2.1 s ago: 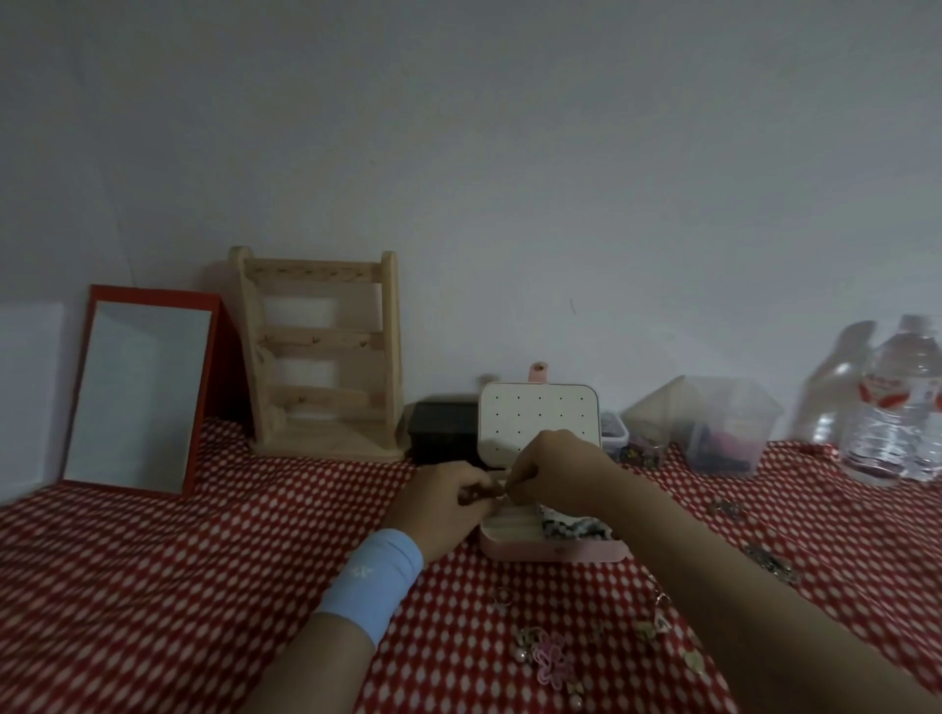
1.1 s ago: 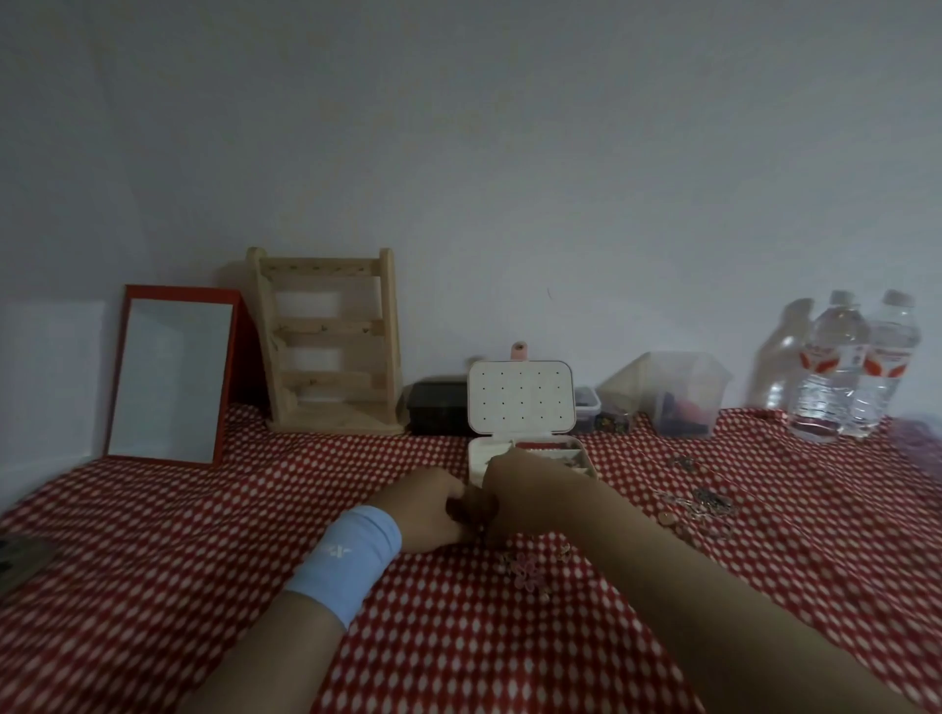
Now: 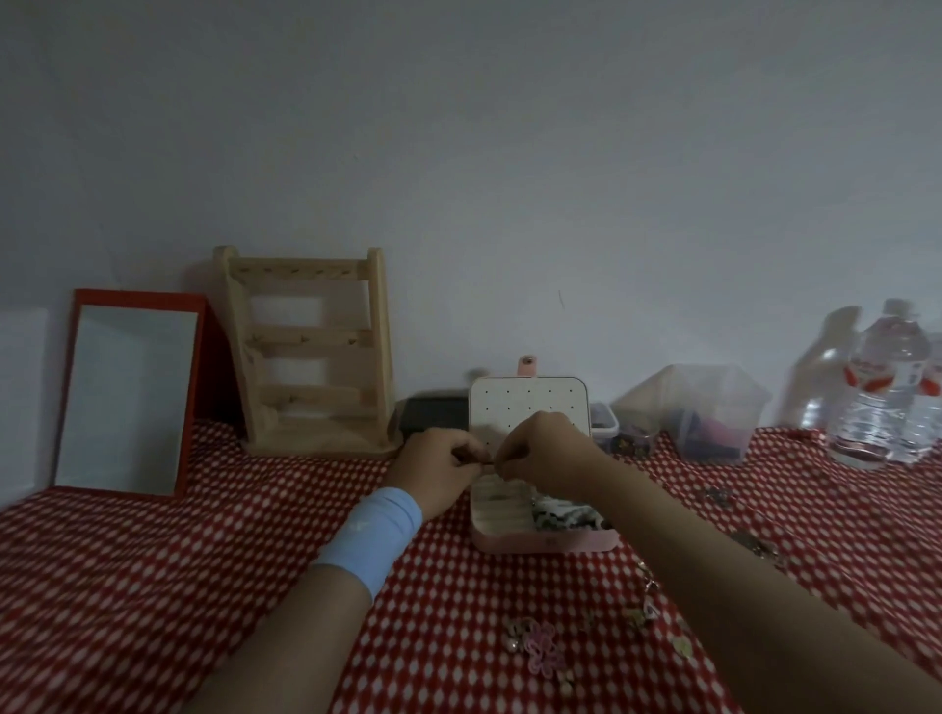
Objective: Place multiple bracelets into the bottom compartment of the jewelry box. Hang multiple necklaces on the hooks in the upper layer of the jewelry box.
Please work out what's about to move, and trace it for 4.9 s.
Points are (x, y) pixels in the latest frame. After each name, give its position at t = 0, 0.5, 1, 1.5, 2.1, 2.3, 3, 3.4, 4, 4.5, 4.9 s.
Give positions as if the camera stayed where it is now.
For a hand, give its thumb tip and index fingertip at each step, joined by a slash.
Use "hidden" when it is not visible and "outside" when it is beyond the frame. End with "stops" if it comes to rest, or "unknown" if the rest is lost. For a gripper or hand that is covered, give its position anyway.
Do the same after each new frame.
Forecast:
white perforated jewelry box flap: (528, 409) (528, 409) (528, 409) (531, 419) (534, 420) (542, 439) (546, 490) (565, 491) (539, 487) stops
small silver ring: (490, 461) (488, 471) (498, 499) (498, 499) (498, 499) (498, 499) hidden hidden hidden hidden hidden
left hand: (482, 463)/(491, 455) (485, 477)/(492, 479) (503, 412)/(508, 388) (506, 392)/(521, 360) (516, 389)/(520, 362) (536, 427)/(539, 418) (540, 527)/(539, 479) (565, 527)/(564, 498) (553, 621)/(554, 619) (718, 655)/(688, 630) (630, 614)/(615, 606)
right hand: (502, 468)/(494, 466) (491, 472)/(497, 475) (543, 388)/(532, 387) (554, 387)/(538, 360) (544, 371)/(540, 374) (561, 411)/(555, 416) (557, 533)/(561, 479) (611, 515)/(600, 488) (638, 608)/(596, 602) (738, 605)/(689, 577) (667, 604)/(636, 583)

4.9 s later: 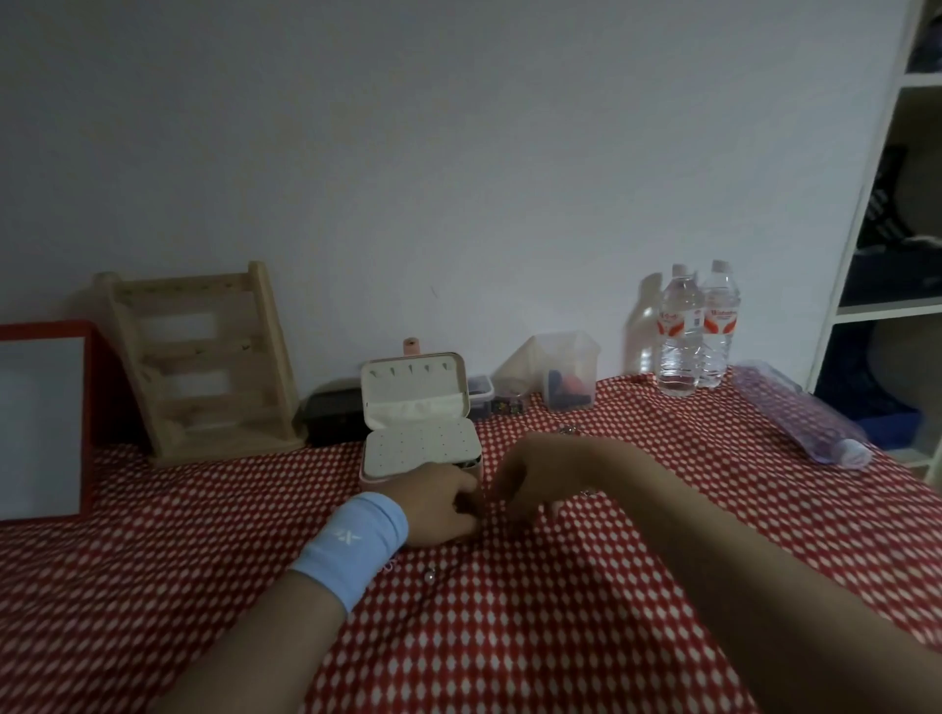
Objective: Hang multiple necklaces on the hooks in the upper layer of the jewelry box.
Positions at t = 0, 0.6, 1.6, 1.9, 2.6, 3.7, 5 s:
thin silver chain necklace: hidden hidden (547, 465) (531, 438) (412, 377) (387, 371) (425, 385)
left hand: (481, 518)/(474, 517) (530, 505)/(532, 506) (544, 488)/(526, 487) (522, 425)/(517, 437) (410, 357)/(409, 366) (375, 365)/(373, 383) (388, 359)/(399, 336)
right hand: (511, 507)/(493, 499) (573, 496)/(567, 490) (556, 457)/(555, 456) (541, 422)/(543, 429) (431, 366)/(422, 371) (404, 332)/(409, 345) (391, 351)/(387, 359)

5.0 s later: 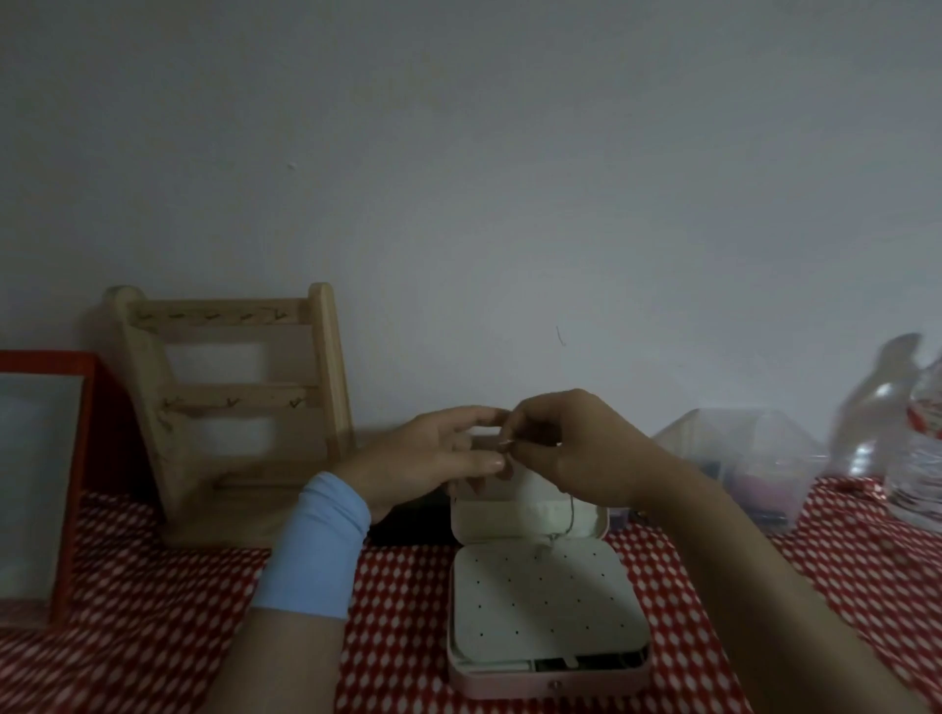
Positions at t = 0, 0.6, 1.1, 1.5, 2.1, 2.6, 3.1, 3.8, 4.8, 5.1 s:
thin silver chain necklace: (562, 508) (476, 503) (471, 447) (469, 451) (472, 465) (496, 495) (509, 491) (499, 489) (489, 481) (499, 484)
left hand: (504, 455)/(520, 416) (468, 429)/(487, 435) (454, 427)/(461, 445) (465, 447)/(450, 472) (470, 465)/(442, 494) (483, 476)/(485, 474) (497, 464)/(505, 461) (493, 498)/(501, 488) (475, 489)/(484, 490) (499, 486)/(500, 482)
right hand: (508, 440)/(501, 454) (484, 438)/(479, 452) (498, 442)/(496, 462) (512, 448)/(501, 476) (500, 483)/(509, 511) (517, 496)/(525, 503) (523, 482)/(522, 487) (522, 469)/(540, 454) (512, 497)/(523, 504) (515, 485)/(503, 487)

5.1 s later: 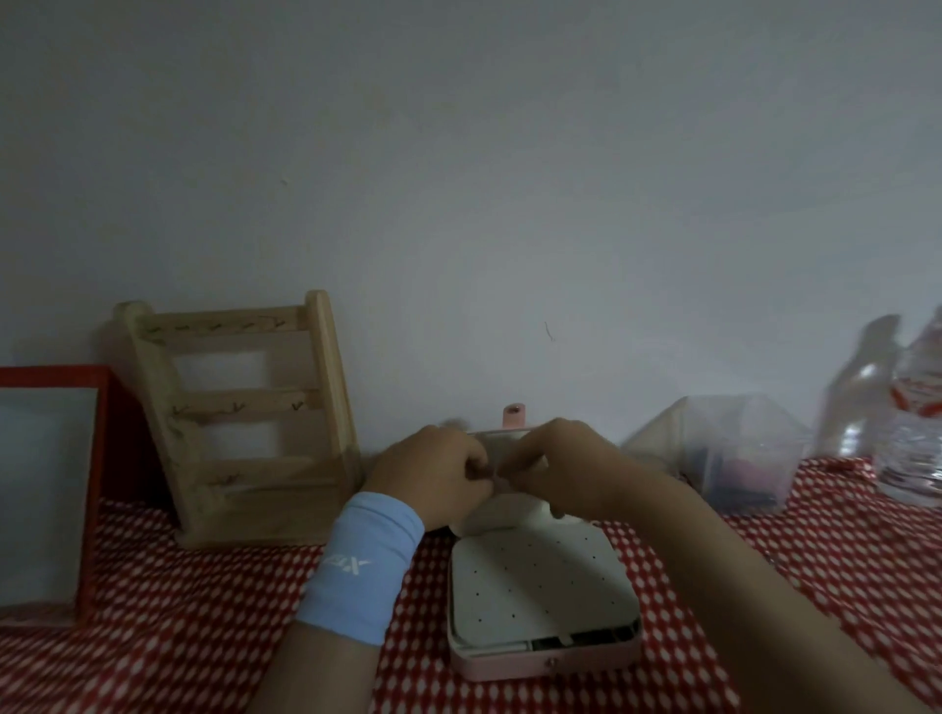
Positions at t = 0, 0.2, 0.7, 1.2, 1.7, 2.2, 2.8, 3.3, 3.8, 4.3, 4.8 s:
thin silver chain necklace: (495, 474) (489, 474) (475, 474) (475, 474) (475, 474) (475, 474) (475, 474) (475, 474) (475, 474) hidden hidden
silver necklace with heart pendant: (760, 565) (760, 565) (752, 551) (750, 530) (742, 542) (666, 514) (680, 498) (676, 433) (569, 387) (558, 490) (537, 504)
left hand: (494, 476)/(496, 473) (556, 474)/(557, 465) (732, 555)/(722, 561) (752, 530)/(739, 537) (666, 455)/(678, 484) (642, 437)/(653, 468) (617, 390)/(632, 410) (614, 437)/(626, 457) (496, 356)/(469, 412) (470, 383)/(501, 380) (497, 433)/(512, 444)
right hand: (510, 475)/(499, 477) (606, 465)/(585, 459) (764, 562)/(748, 554) (755, 525)/(752, 528) (740, 504)/(726, 522) (657, 487)/(641, 495) (694, 466)/(671, 475) (730, 420)/(735, 448) (617, 383)/(652, 411) (524, 432)/(532, 461) (510, 408)/(502, 427)

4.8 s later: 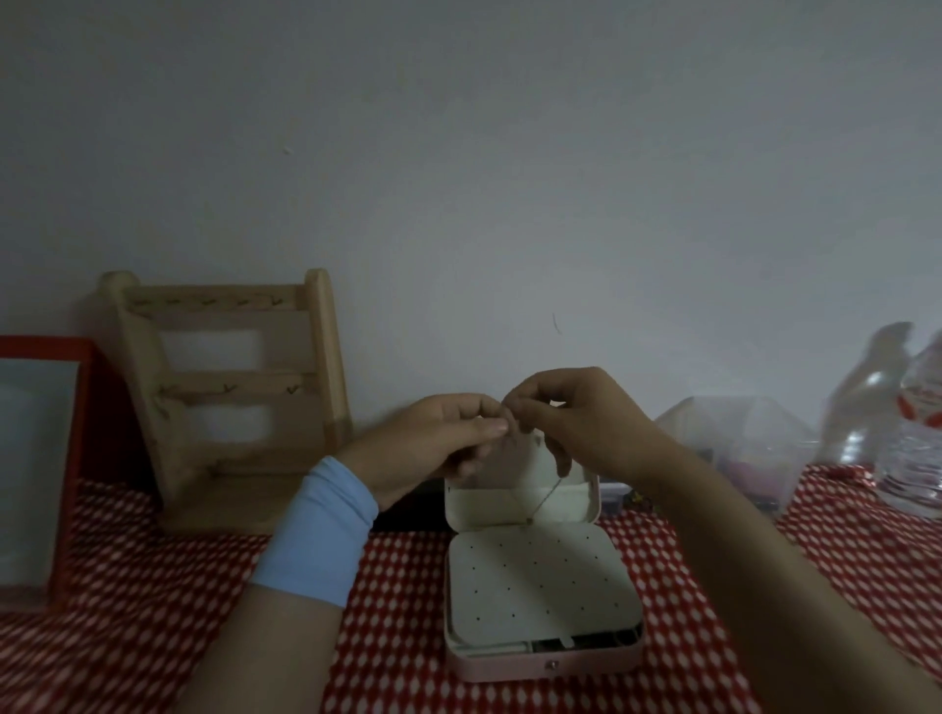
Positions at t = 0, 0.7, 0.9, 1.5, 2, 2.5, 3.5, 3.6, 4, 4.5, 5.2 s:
silver necklace with heart pendant: (542, 501) (501, 512) (503, 510) (502, 521) (495, 480) (503, 473) (503, 475) (505, 471) (504, 469) (507, 469) (513, 471)
silver necklace with small charm: (827, 653) (827, 653) (827, 653) (827, 653) (827, 653) (827, 653) (827, 653) (827, 653) (827, 653) (827, 653) (820, 634)
left hand: (502, 425)/(518, 438) (480, 414)/(484, 431) (481, 422)/(484, 437) (468, 439)/(455, 462) (485, 501)/(490, 504) (498, 479)/(492, 491) (496, 471)/(499, 471) (490, 452)/(502, 457) (487, 466)/(497, 470) (593, 477)/(589, 465) (801, 625)/(779, 623)
right hand: (516, 400)/(507, 419) (516, 407)/(506, 424) (514, 423)/(512, 436) (515, 447)/(536, 472) (501, 546)/(505, 533) (491, 463)/(510, 469) (503, 465)/(501, 464) (506, 451)/(511, 456) (511, 468)/(518, 474) (610, 466)/(596, 464) (819, 649)/(805, 622)

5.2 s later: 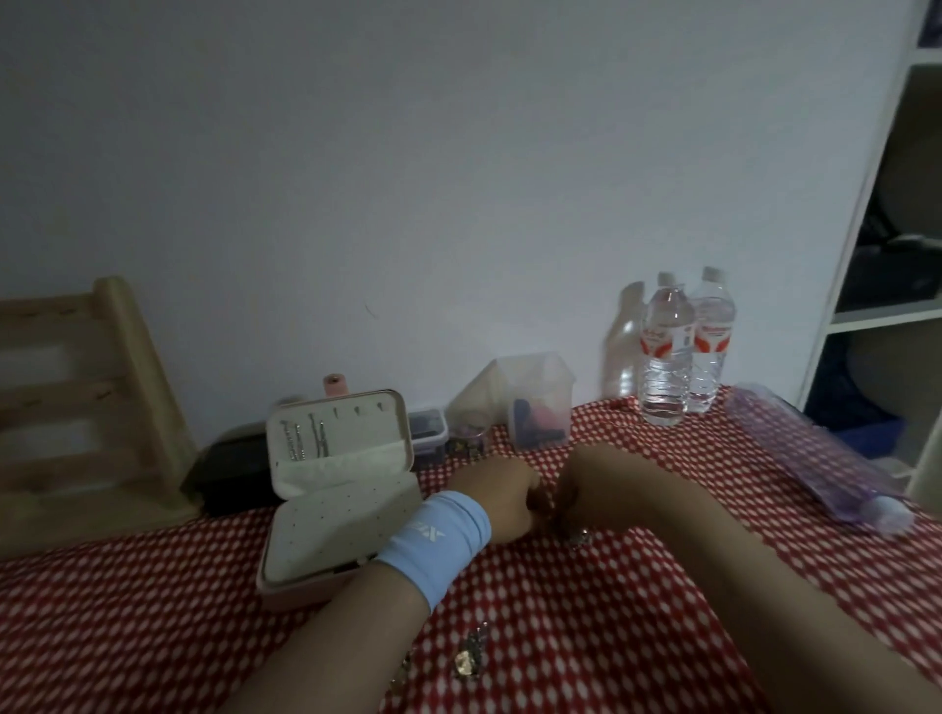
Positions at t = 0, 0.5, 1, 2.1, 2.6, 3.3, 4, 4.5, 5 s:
silver necklace with small charm: (562, 518) (539, 466) (472, 453) (360, 435) (300, 483) (329, 488) (324, 487) (309, 490) (277, 485)
left hand: (543, 514)/(534, 517) (538, 465)/(534, 458) (465, 441)/(471, 451) (369, 406)/(383, 405) (327, 444)/(325, 456) (318, 451)/(320, 470) (303, 444)/(301, 461) (306, 415)/(297, 452) (274, 389)/(280, 415)
right hand: (560, 529)/(559, 514) (531, 452)/(528, 436) (490, 451)/(481, 441) (384, 385)/(370, 383) (354, 435)/(346, 444) (316, 466)/(322, 468) (332, 467)/(329, 465) (313, 425)/(309, 446) (334, 385)/(347, 402)

